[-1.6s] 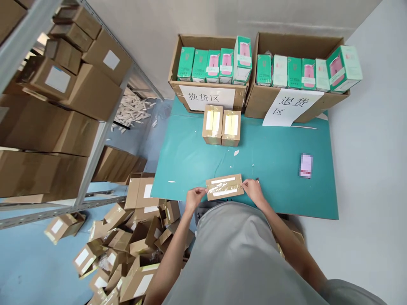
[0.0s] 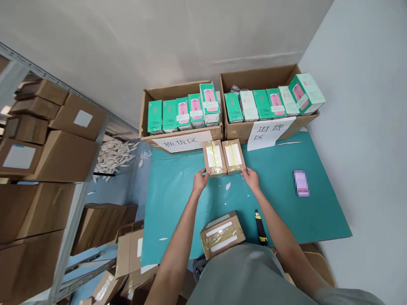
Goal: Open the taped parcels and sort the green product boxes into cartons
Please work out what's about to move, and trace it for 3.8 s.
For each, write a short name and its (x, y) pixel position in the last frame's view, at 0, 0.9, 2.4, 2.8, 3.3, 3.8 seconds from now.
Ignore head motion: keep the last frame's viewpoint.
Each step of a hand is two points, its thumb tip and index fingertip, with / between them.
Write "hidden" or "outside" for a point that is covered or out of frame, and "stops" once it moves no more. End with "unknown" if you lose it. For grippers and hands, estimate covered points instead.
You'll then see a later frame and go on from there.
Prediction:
small taped cardboard parcel: (223, 235) (227, 230) (231, 231) (232, 231) (219, 233) (215, 239)
yellow and black utility knife: (261, 229) (262, 233) (228, 253) (241, 246) (293, 223) (241, 260)
left hand: (210, 171)/(209, 169) (220, 235)/(202, 223) (221, 245)/(216, 223) (221, 243)/(215, 223) (204, 248)/(198, 229) (202, 252)/(198, 237)
right hand: (240, 167)/(242, 167) (261, 221)/(261, 209) (227, 237)/(226, 231) (239, 229)/(240, 227) (283, 208)/(283, 208) (226, 240)/(238, 237)

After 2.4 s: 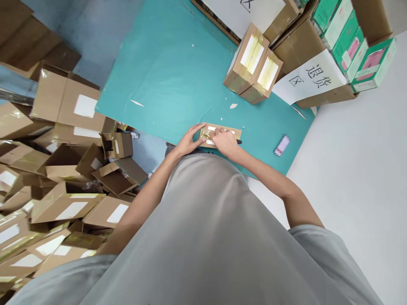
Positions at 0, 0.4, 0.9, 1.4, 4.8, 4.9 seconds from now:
small taped cardboard parcel: (220, 136) (219, 137) (203, 134) (200, 133) (231, 137) (230, 137)
yellow and black utility knife: (226, 138) (236, 140) (276, 152) (228, 147) hidden (222, 149)
left hand: (207, 139)/(206, 124) (206, 139)/(204, 124) (185, 134)/(180, 120) (179, 138)/(177, 126) (219, 129)/(214, 128) (219, 129)/(215, 128)
right hand: (215, 136)/(213, 135) (229, 138)/(226, 140) (267, 147)/(264, 148) (215, 138)/(222, 145) unknown

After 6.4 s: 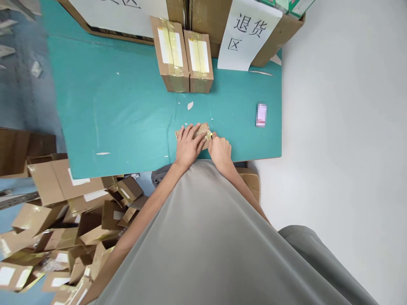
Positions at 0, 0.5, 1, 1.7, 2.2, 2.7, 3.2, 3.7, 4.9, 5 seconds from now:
small taped cardboard parcel: (196, 136) (199, 139) (198, 139) (199, 139) (197, 139) (198, 139) (194, 138) (173, 146) (201, 140) (201, 140)
yellow and black utility knife: (213, 138) (217, 148) (215, 141) (215, 143) (215, 143) (216, 143) (221, 149) (204, 146) (206, 142) (200, 145)
left hand: (205, 139)/(207, 134) (207, 141)/(208, 136) (206, 141)/(207, 136) (207, 140)/(207, 135) (205, 141)/(206, 134) (206, 141)/(207, 134) (198, 140)/(199, 134) (156, 155)/(150, 146) (185, 151)/(184, 146) (185, 151)/(184, 145)
right hand: (213, 140)/(212, 137) (218, 150)/(217, 150) (215, 143)/(213, 140) (218, 145)/(215, 144) (215, 146)/(213, 141) (215, 144)/(215, 142) (219, 148)/(217, 148) (192, 137)/(197, 142) (203, 142)/(199, 139) (197, 146)/(193, 144)

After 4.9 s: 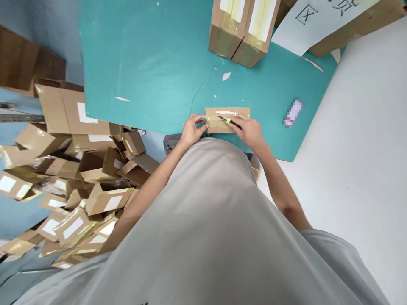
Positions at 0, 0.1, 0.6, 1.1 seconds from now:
yellow and black utility knife: (234, 124) (227, 124) (229, 120) (252, 118)
right hand: (232, 123)/(228, 118) (225, 124)/(220, 122) (215, 119)/(215, 119) (231, 119)/(234, 122)

